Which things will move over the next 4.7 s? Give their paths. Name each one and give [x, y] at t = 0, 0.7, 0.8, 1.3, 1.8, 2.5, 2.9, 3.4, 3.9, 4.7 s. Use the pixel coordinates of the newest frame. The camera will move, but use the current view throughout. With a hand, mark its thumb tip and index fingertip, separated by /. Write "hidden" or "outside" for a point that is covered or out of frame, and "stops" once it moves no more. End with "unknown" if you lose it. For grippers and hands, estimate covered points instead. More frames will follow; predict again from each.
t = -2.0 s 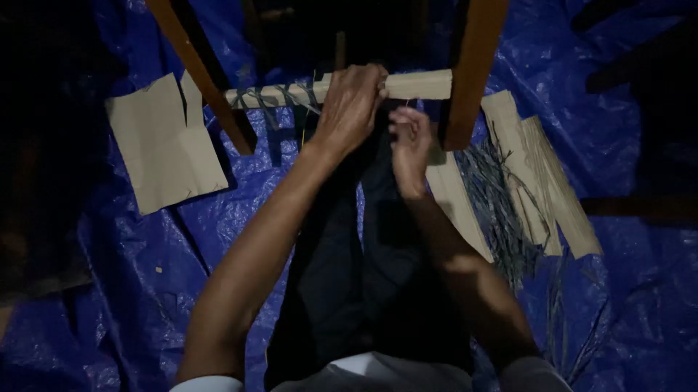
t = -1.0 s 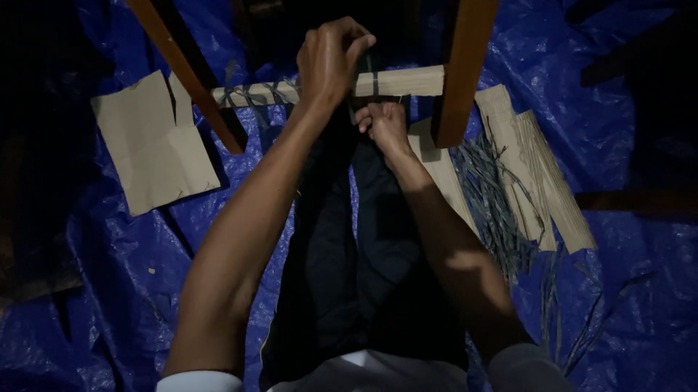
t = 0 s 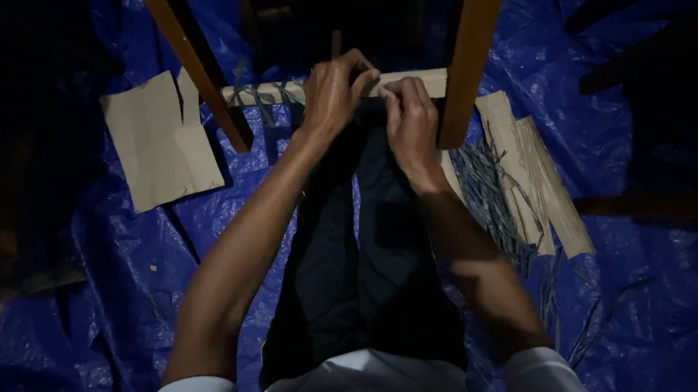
gray plastic tie strip: [378, 85] [375, 78] [374, 81] [364, 78] [366, 80] [360, 71] [360, 80] [367, 83] stops
left hand: [377, 70]/[370, 67] [373, 81]/[369, 73] [371, 77]/[369, 73] [358, 70]/[359, 64] [362, 63]/[356, 58] [362, 85]/[345, 58] [359, 76]/[341, 51] [366, 78]/[360, 76] [365, 99]/[356, 100] [362, 92]/[356, 86]
right hand: [389, 92]/[390, 90] [390, 34]/[384, 40] [395, 34]/[383, 35] [373, 71]/[370, 69] [367, 78]/[364, 72] [363, 76]/[367, 82] [369, 82]/[369, 76] [369, 76]/[368, 71] [375, 41]/[381, 40] [379, 56]/[379, 64]

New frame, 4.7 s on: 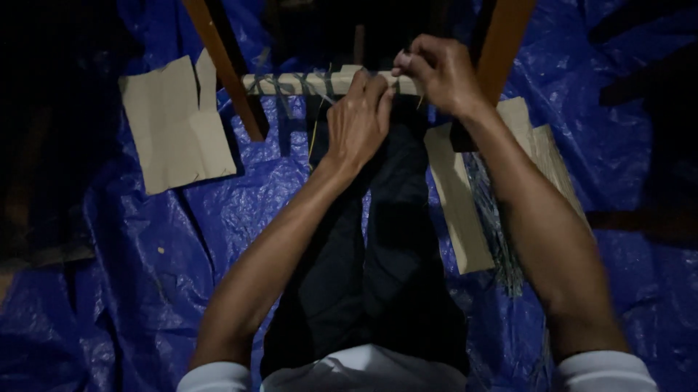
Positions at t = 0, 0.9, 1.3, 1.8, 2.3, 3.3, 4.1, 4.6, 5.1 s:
left hand: [389, 90]/[383, 83] [390, 75]/[384, 75] [382, 74]/[387, 49] [391, 74]/[377, 49] [385, 63]/[393, 58] [390, 70]/[380, 65] [378, 77]/[383, 55] [365, 185]/[367, 175] [367, 186]/[368, 177]
right hand: [409, 55]/[408, 62] [401, 63]/[400, 69] [395, 67]/[396, 73] [394, 75]/[400, 71] [401, 71]/[405, 65] [405, 80]/[408, 75] [448, 189]/[446, 188] [534, 222]/[540, 216] [547, 220]/[558, 214]

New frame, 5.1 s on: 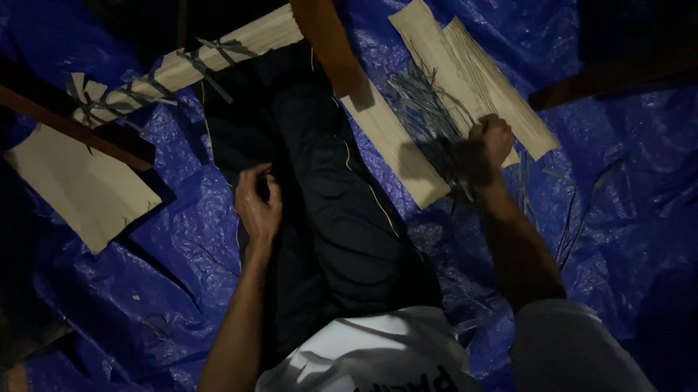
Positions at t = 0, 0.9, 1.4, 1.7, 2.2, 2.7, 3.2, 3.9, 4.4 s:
gray plastic tie strip: [471, 118] [350, 197] [283, 91] [292, 108] [279, 76] [263, 50] [248, 34] [263, 45] [261, 40]
left hand: [270, 176]/[268, 166] [228, 64]/[223, 57] [238, 54]/[217, 21] [258, 18]/[249, 11] [250, 35]/[245, 27] [256, 57]/[251, 44] [251, 38]/[241, 24] [235, 0]/[226, 8] [243, 22]/[242, 14]
right hand: [478, 129]/[486, 118] [331, 162]/[323, 163] [276, 52]/[268, 47] [277, 55]/[272, 49] [290, 95]/[285, 94] [273, 12]/[266, 20] outside [277, 65]/[276, 82] [284, 64]/[281, 58]

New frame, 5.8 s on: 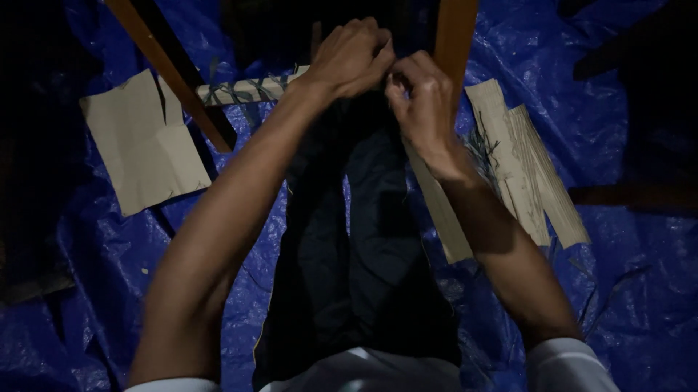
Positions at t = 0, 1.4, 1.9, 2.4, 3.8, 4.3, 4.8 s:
gray plastic tie strip: [389, 74] [377, 76] [370, 80] [376, 81] [393, 76] [382, 76] [382, 76]
left hand: [390, 48]/[382, 50] [364, 79]/[362, 76] [375, 101]/[375, 102] [383, 111]/[382, 119] [375, 81]/[372, 75] [375, 82]/[370, 73] [366, 90]/[378, 75]
right hand: [391, 81]/[391, 73] [400, 68]/[398, 64] [370, 48]/[383, 49] [389, 98]/[386, 82] [392, 81]/[398, 82] [380, 85]/[383, 80] [383, 86]/[376, 87]

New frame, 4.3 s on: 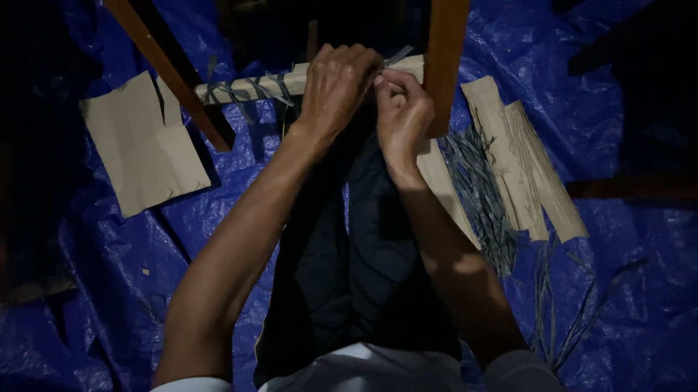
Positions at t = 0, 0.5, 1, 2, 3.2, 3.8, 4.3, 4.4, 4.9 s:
gray plastic tie strip: [385, 65] [385, 65] [383, 67] [375, 78] [391, 84] stops
gray plastic tie strip: hidden hidden hidden hidden hidden [392, 168] [389, 106] [391, 107] [408, 105]
left hand: [378, 72]/[373, 63] [369, 80]/[381, 64] [368, 82]/[374, 65] [363, 62]/[357, 54] [325, 189]/[320, 173] [335, 92]/[334, 85] [408, 42]/[392, 50] [414, 43]/[404, 46] [405, 46]/[408, 38]
right hand: [383, 75]/[386, 70] [386, 77]/[379, 77] [379, 79]/[377, 76] [385, 95]/[384, 98] [528, 204]/[524, 201] [397, 175]/[388, 176] [392, 89]/[391, 93] [392, 91]/[391, 91] [408, 131]/[403, 128]

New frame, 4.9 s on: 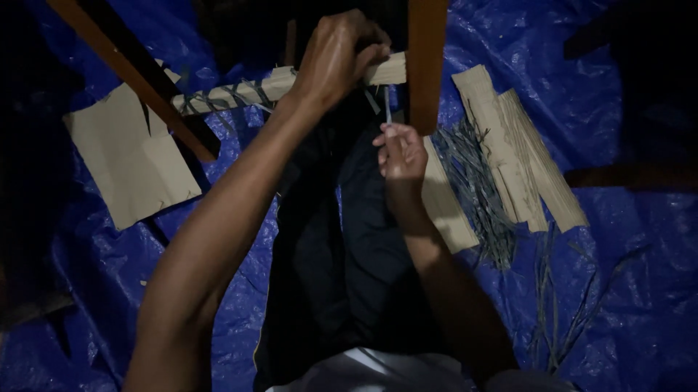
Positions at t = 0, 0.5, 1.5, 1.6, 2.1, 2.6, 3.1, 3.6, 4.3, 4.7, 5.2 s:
gray plastic tie strip: [387, 103] [382, 68] [381, 81] [379, 78] [383, 87] [394, 71] [380, 81] [372, 74] stops
left hand: [378, 44]/[380, 37] [373, 86]/[379, 78] [381, 50]/[376, 40] [381, 41]/[372, 35] [369, 45]/[375, 43] [384, 75]/[384, 65] [372, 87]/[384, 75] [368, 59]/[370, 52] [362, 87]/[365, 76] [376, 78]/[380, 55] [372, 67]/[370, 67]
right hand: [390, 129]/[386, 127] [394, 57]/[389, 58] [365, 91]/[374, 75] [366, 92]/[371, 81] [389, 126]/[382, 123] [407, 69]/[402, 71] [395, 75]/[377, 57] [381, 78]/[373, 63] [375, 62]/[380, 69] [390, 81]/[385, 68] [400, 66]/[388, 56]

